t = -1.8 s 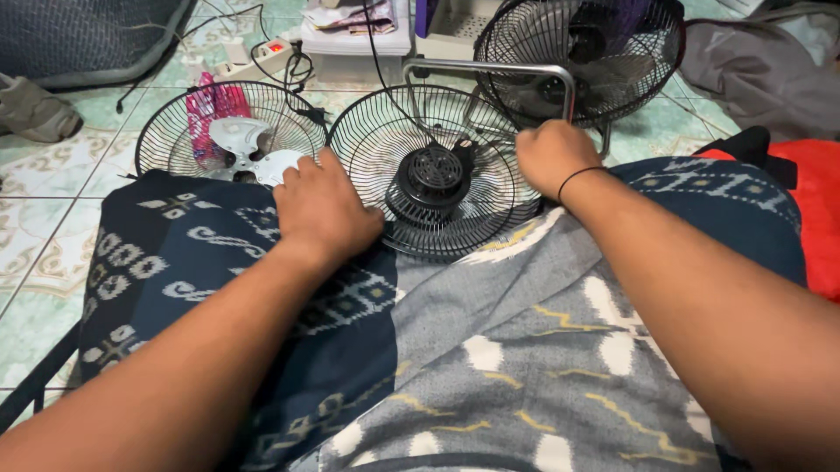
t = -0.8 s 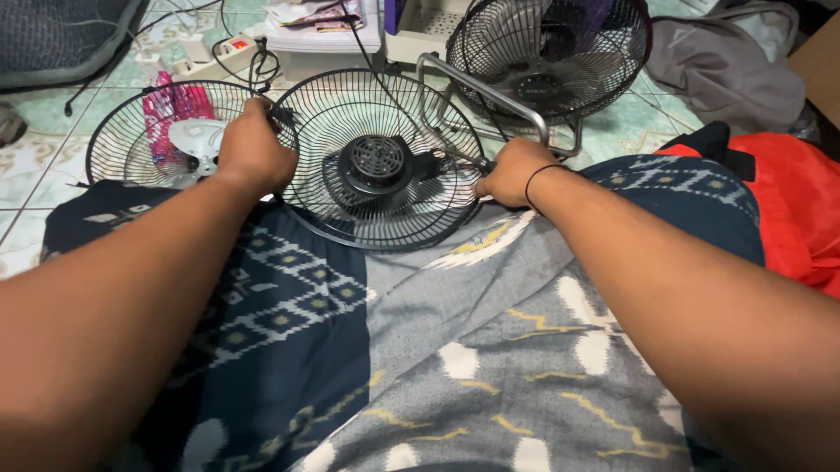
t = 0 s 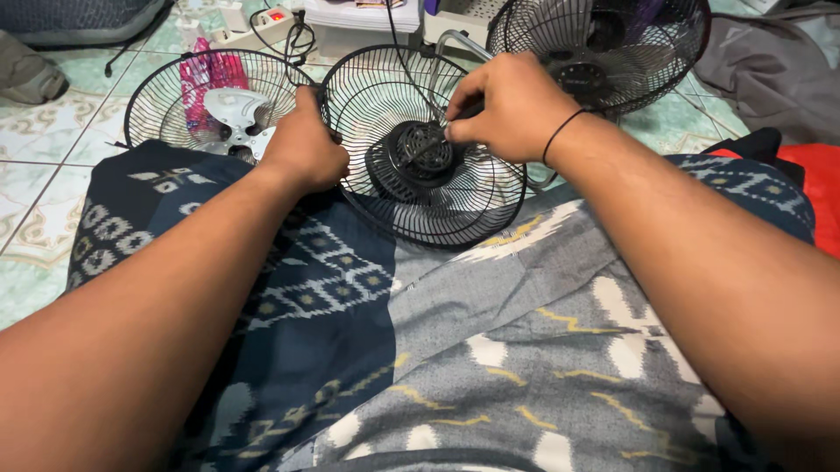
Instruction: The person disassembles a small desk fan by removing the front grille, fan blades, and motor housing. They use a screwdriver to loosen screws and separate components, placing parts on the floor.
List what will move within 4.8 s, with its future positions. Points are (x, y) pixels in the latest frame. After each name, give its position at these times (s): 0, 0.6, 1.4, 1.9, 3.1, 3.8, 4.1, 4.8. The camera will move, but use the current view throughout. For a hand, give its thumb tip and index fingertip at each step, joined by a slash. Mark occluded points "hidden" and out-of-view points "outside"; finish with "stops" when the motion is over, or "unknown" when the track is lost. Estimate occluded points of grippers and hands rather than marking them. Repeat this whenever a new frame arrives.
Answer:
black desk fan body with rear grille, motor and metal stand: (420, 152) (418, 154) (421, 149) (421, 150) (419, 152) (414, 136) (408, 154) (429, 273)
black-handled screwdriver: (453, 128) (438, 135) (436, 120) (441, 115) (434, 113) (431, 81) (394, 98) (462, 245)
left hand: (335, 154)/(304, 97) (331, 151)/(304, 99) (337, 146)/(309, 93) (330, 146)/(304, 106) (333, 151)/(310, 111) (305, 126)/(314, 106) (234, 182)/(279, 112) (281, 311)/(200, 132)
right hand: (452, 134)/(453, 114) (436, 139)/(441, 123) (436, 100)/(438, 76) (443, 97)/(447, 68) (436, 102)/(438, 64) (447, 43)/(453, 24) (417, 42)/(426, 10) (439, 237)/(449, 170)

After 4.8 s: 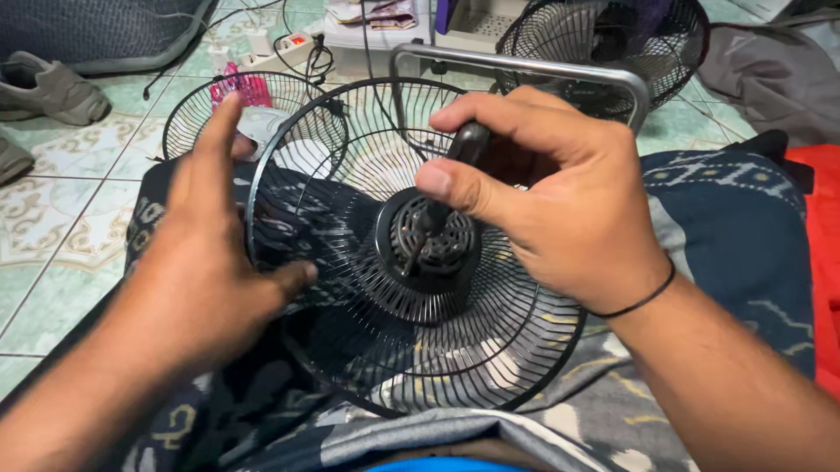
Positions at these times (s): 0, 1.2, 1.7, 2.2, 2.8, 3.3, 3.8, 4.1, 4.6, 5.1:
black desk fan body with rear grille, motor and metal stand: (428, 239) (411, 244) stops
black-handled screwdriver: (446, 190) (407, 229) (408, 225) (406, 227) (401, 217) (396, 215) (394, 213) (379, 214) (385, 214) (385, 218)
left hand: (300, 269)/(238, 115) (264, 197)/(261, 154) (275, 219)/(282, 181) (328, 269)/(336, 251) (333, 275)/(338, 256) (336, 272)/(341, 253) (374, 290)/(360, 267) (378, 293)/(375, 273) (381, 292)/(373, 278) (386, 292)/(375, 281)
right hand: (427, 181)/(435, 130) (397, 262)/(382, 198) (387, 250)/(380, 164) (391, 210)/(396, 156) (416, 208)/(401, 140) (395, 203)/(375, 144) (400, 216)/(376, 152) (378, 237)/(359, 166) (364, 236)/(354, 169) (400, 216)/(378, 158)

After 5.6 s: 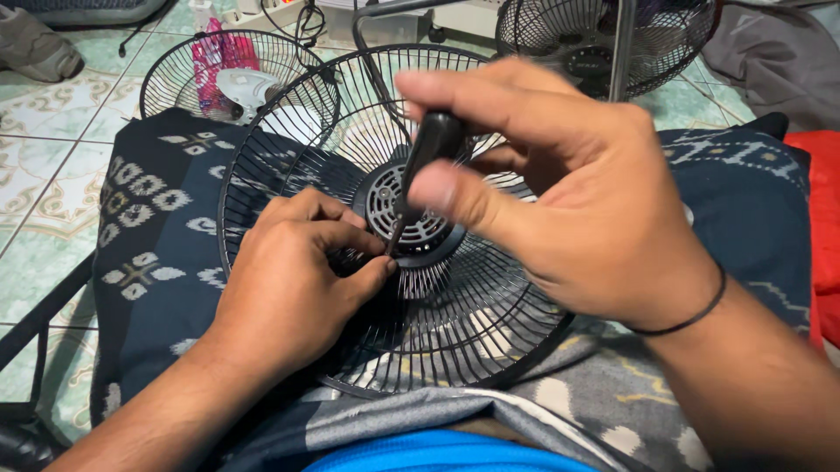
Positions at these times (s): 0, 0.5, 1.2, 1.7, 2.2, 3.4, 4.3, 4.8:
black-handled screwdriver: (421, 170) (431, 181) (427, 177) (516, 109) (475, 80) (442, 82) (432, 88) (424, 76)
left hand: (382, 268)/(376, 252) (384, 269)/(381, 252) (387, 271)/(370, 260) (383, 265)/(372, 255) (397, 249)/(343, 205) (403, 282)/(352, 194) (394, 286)/(350, 197) (388, 285)/(350, 195)
right hand: (428, 197)/(411, 99) (437, 177)/(418, 98) (432, 170)/(419, 86) (589, 21)/(593, 3) (494, 14)/outside (432, 48)/(451, 12) (407, 46)/outside (429, 68)/(428, 31)

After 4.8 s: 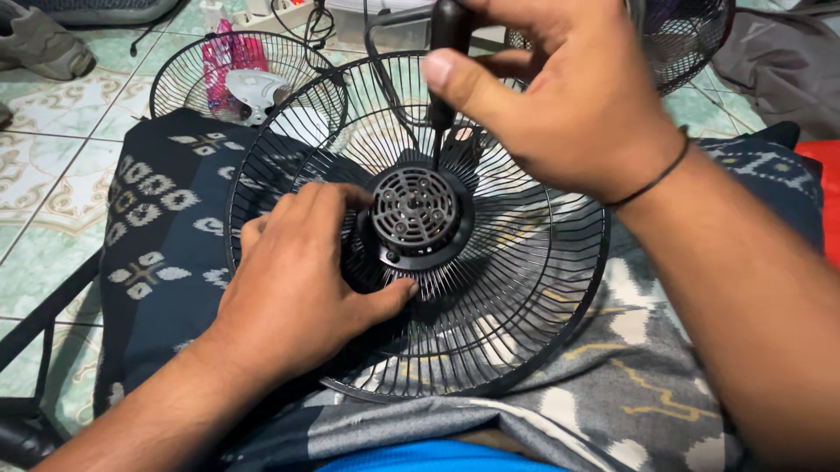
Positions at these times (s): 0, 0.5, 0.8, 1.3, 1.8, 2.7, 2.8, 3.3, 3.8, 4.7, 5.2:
black-handled screwdriver: (442, 85) (456, 97) (467, 96) (462, 104) (459, 95) (459, 100) (466, 97) (457, 85) (467, 96) (454, 83) (453, 80)
left hand: (397, 291)/(362, 200) (406, 302)/(401, 150) (401, 305)/(413, 165) (431, 211)/(403, 180) (431, 216)/(429, 168) (431, 216)/(429, 174) (431, 215)/(429, 173) (432, 216)/(428, 172) (452, 192)/(428, 174) (455, 190)/(440, 168) (454, 189)/(427, 164)
right hand: (448, 78)/(448, 41) (454, 57)/(455, 26) (484, 30)/(474, 13) (481, 44)/(467, 6) (457, 56)/(460, 16) (492, 34)/(493, 32) (481, 39)/(491, 38) (484, 35)/(468, 15) (481, 25)/(499, 42) (473, 20)/(483, 25) (485, 18)/(486, 31)

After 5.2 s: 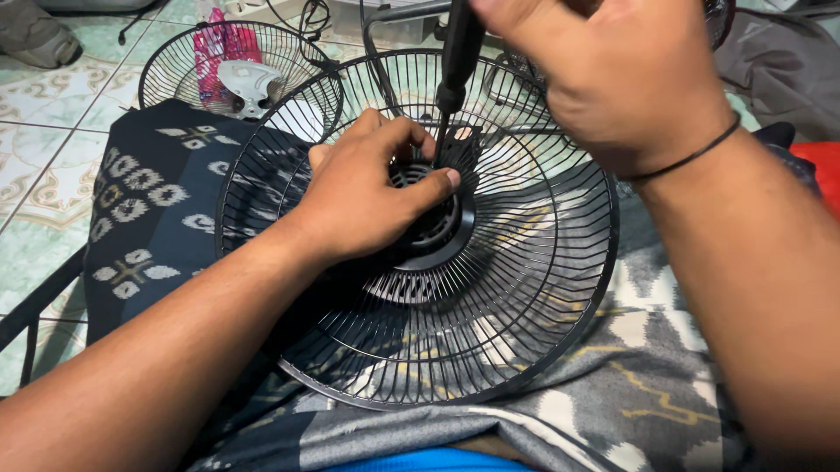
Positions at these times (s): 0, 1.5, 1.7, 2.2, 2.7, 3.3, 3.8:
black desk fan body with rear grille, motor and metal stand: (419, 214) (416, 216) (417, 216) (414, 211) (435, 204) (432, 109) (443, 125)
black-handled screwdriver: (455, 68) (677, 158) (701, 131) (703, 118) (726, 131) (645, 93) (620, 109)
left hand: (452, 182)/(424, 156) (447, 186)/(419, 164) (447, 186)/(417, 166) (371, 171)/(320, 97) (275, 162)/(254, 176) (325, 70)/(317, 74) (348, 97)/(336, 95)
right hand: (491, 3)/(490, 17) (620, 18)/(617, 41) (607, 14)/(649, 16) (615, 14)/(613, 44) (671, 14)/(665, 49) (614, 21)/(612, 37) (587, 44)/(579, 56)

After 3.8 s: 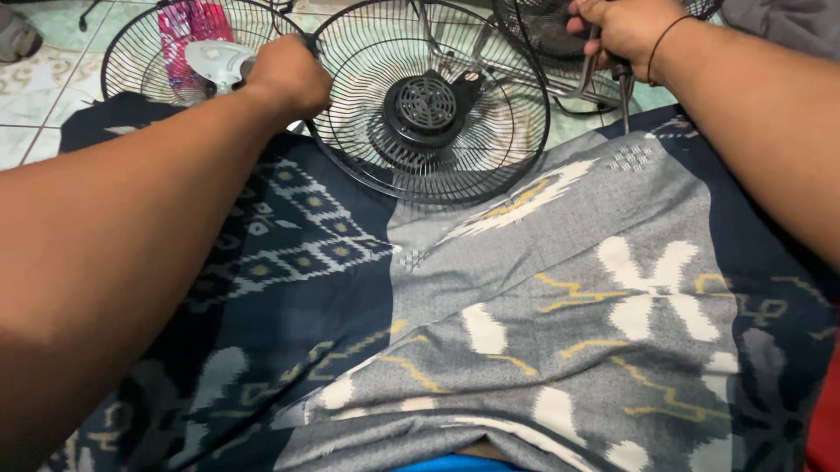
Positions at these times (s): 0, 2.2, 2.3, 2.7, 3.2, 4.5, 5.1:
black-handled screwdriver: (622, 72) hidden (441, 73) (437, 67) hidden (430, 61) (570, 125)
left hand: (316, 85)/(304, 82) (402, 135)/(396, 120) (402, 135)/(396, 119) (401, 136)/(388, 119) (402, 135)/(392, 127) (410, 151)/(397, 143) (404, 150)/(391, 147)

